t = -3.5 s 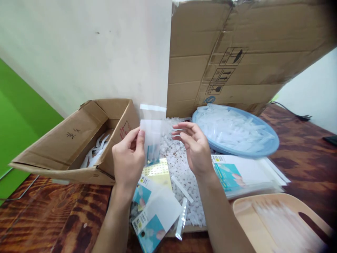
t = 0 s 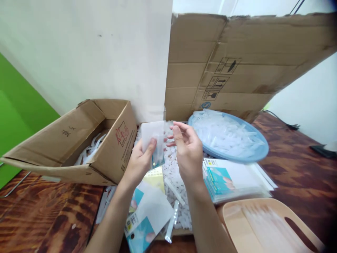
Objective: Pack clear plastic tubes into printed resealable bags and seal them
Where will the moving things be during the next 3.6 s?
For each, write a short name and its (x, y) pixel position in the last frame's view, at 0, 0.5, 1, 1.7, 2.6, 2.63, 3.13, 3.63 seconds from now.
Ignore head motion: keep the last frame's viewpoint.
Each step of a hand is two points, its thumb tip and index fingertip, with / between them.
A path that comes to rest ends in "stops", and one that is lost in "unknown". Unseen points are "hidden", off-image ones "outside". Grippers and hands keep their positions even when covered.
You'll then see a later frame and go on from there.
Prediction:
printed resealable bag: (153, 143) (162, 169) (158, 225) (163, 240) (162, 240) (162, 240) (163, 244) outside
left hand: (158, 140)/(161, 133) (150, 160)/(152, 154) (140, 252)/outside outside outside outside outside outside
right hand: (174, 128)/(171, 124) (178, 163)/(177, 160) outside outside outside outside outside outside

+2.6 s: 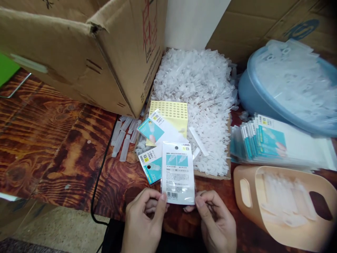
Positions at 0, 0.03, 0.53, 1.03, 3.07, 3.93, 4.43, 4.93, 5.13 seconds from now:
printed resealable bag: (177, 174) (177, 174) (177, 176) (188, 191) hidden hidden hidden hidden hidden
printed resealable bag: (287, 143) (287, 143) (287, 143) (287, 143) (287, 143) (312, 169) (176, 183) (188, 192) (190, 195)
bunch of clear plastic tubes: hidden hidden hidden hidden outside outside (217, 169) (198, 170) (174, 184)
left hand: (167, 197)/(165, 204) (167, 197)/(165, 204) (165, 194)/(164, 211) (187, 210)/(178, 217) (176, 177)/(174, 183) (193, 152)/(203, 164) (175, 169)/(164, 171) (186, 172)/(173, 178) (183, 168)/(171, 178)
right hand: (198, 198)/(197, 205) (197, 198)/(196, 205) (195, 187)/(197, 208) (220, 200)/(213, 216) (334, 190)/(317, 182) outside/(333, 194) (262, 179)/(233, 159) (251, 166)/(242, 155) (246, 189)/(210, 182)

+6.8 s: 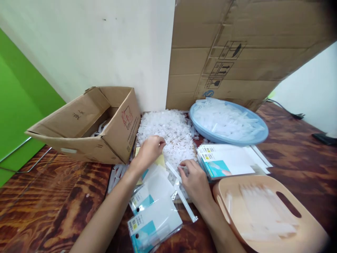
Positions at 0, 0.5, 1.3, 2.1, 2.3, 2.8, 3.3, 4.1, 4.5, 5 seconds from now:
clear plastic tube: hidden hidden hidden (163, 175) (163, 179) (157, 180) (136, 169) (154, 176) (158, 181) (158, 183)
left hand: (165, 144)/(166, 145) (168, 142)/(170, 141) (210, 122)/(209, 123) (173, 174)/(173, 171) (170, 180)/(170, 173) (163, 182)/(168, 176) (141, 158)/(143, 161) (149, 167)/(156, 170) (150, 170)/(156, 167) (154, 174)/(158, 169)
right hand: (182, 167)/(180, 168) (184, 166)/(179, 164) (188, 168)/(183, 170) (184, 166)/(181, 164) (175, 173)/(173, 172) (165, 174)/(168, 188) (172, 141)/(172, 141) (160, 177)/(157, 172) (160, 182)/(158, 177) (159, 183)/(159, 178)

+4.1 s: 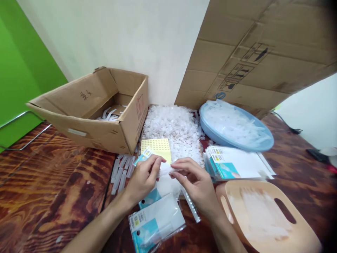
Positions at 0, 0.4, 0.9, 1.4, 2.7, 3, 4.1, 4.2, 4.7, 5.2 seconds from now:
printed resealable bag: (157, 223) (157, 223) (157, 223) (157, 223) (161, 225) (162, 225) (164, 180) (173, 171) (183, 195) (188, 183)
clear plastic tube: (166, 171) (169, 177) (169, 178) (168, 179) (198, 170) (205, 170) (194, 172) hidden hidden hidden
left hand: (161, 161)/(166, 165) (161, 164)/(166, 162) (163, 168)/(168, 164) (165, 170)/(169, 164) (151, 216)/(150, 204) (156, 214)/(153, 220) (156, 198)/(164, 178) (171, 197)/(184, 183) (190, 157)/(196, 156) (187, 159)/(196, 157)
right hand: (174, 173)/(171, 167) (172, 178)/(171, 173) (171, 179)/(169, 174) (174, 180)/(167, 179) (201, 170)/(198, 164) (202, 171)/(210, 164) (222, 176)/(199, 167) (207, 171)/(191, 163) (191, 161)/(179, 162) (192, 163)/(185, 173)

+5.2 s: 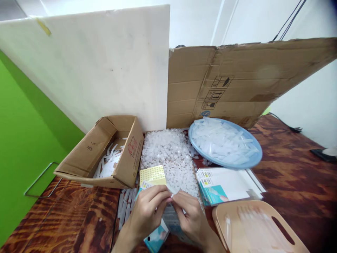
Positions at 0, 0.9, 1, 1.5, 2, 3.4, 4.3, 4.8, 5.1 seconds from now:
printed resealable bag: (173, 218) (185, 206) (180, 198) (163, 190) (169, 195) (172, 223) (171, 223) (170, 226) (169, 225)
left hand: (167, 199)/(174, 197) (111, 152)/(113, 147) (144, 184)/(147, 168) (160, 182)/(162, 177) (160, 184)/(163, 180) (164, 247)/outside (164, 245)/outside (162, 242)/outside (165, 244)/(163, 243)
right hand: (173, 200)/(169, 209) (193, 183)/(187, 177) (192, 180)/(189, 172) (177, 179)/(175, 174) (181, 181)/(178, 181) (187, 247)/(190, 252) (185, 242)/(189, 252) (184, 232)/outside (191, 230)/(191, 249)

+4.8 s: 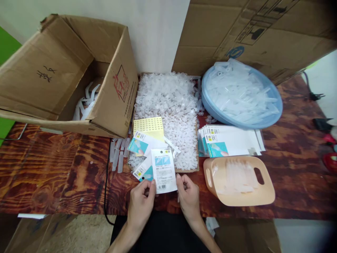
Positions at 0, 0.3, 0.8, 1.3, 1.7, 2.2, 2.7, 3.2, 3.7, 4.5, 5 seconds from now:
printed resealable bag: (164, 171) (163, 170) (168, 170) (175, 161) (191, 189) hidden hidden hidden hidden hidden hidden
printed resealable bag: (230, 141) (230, 141) (230, 141) (230, 141) (230, 141) (230, 141) (230, 142) (175, 142) (164, 151) (165, 183) (161, 192)
bunch of clear plastic tubes: hidden hidden hidden hidden hidden hidden (237, 172) (237, 160) (197, 156) (171, 188) (164, 198)
left hand: (156, 183)/(153, 197) (160, 185)/(156, 182) (161, 187)/(158, 187) (168, 179)/(158, 180) (177, 200)/(166, 192) (181, 167)/(180, 173) (221, 159)/(229, 157) (163, 150)/(169, 153) (146, 159)/(149, 163) (172, 201)/(168, 175) (167, 194)/(164, 184)
right hand: (177, 176)/(180, 190) (185, 176)/(181, 187) (182, 180)/(186, 186) (177, 175)/(180, 158) (219, 180)/(192, 167) (269, 203)/(256, 193) (238, 177)/(235, 178) (240, 157)/(237, 150) (191, 158)/(191, 152) (180, 186)/(173, 176) (165, 185)/(163, 186)

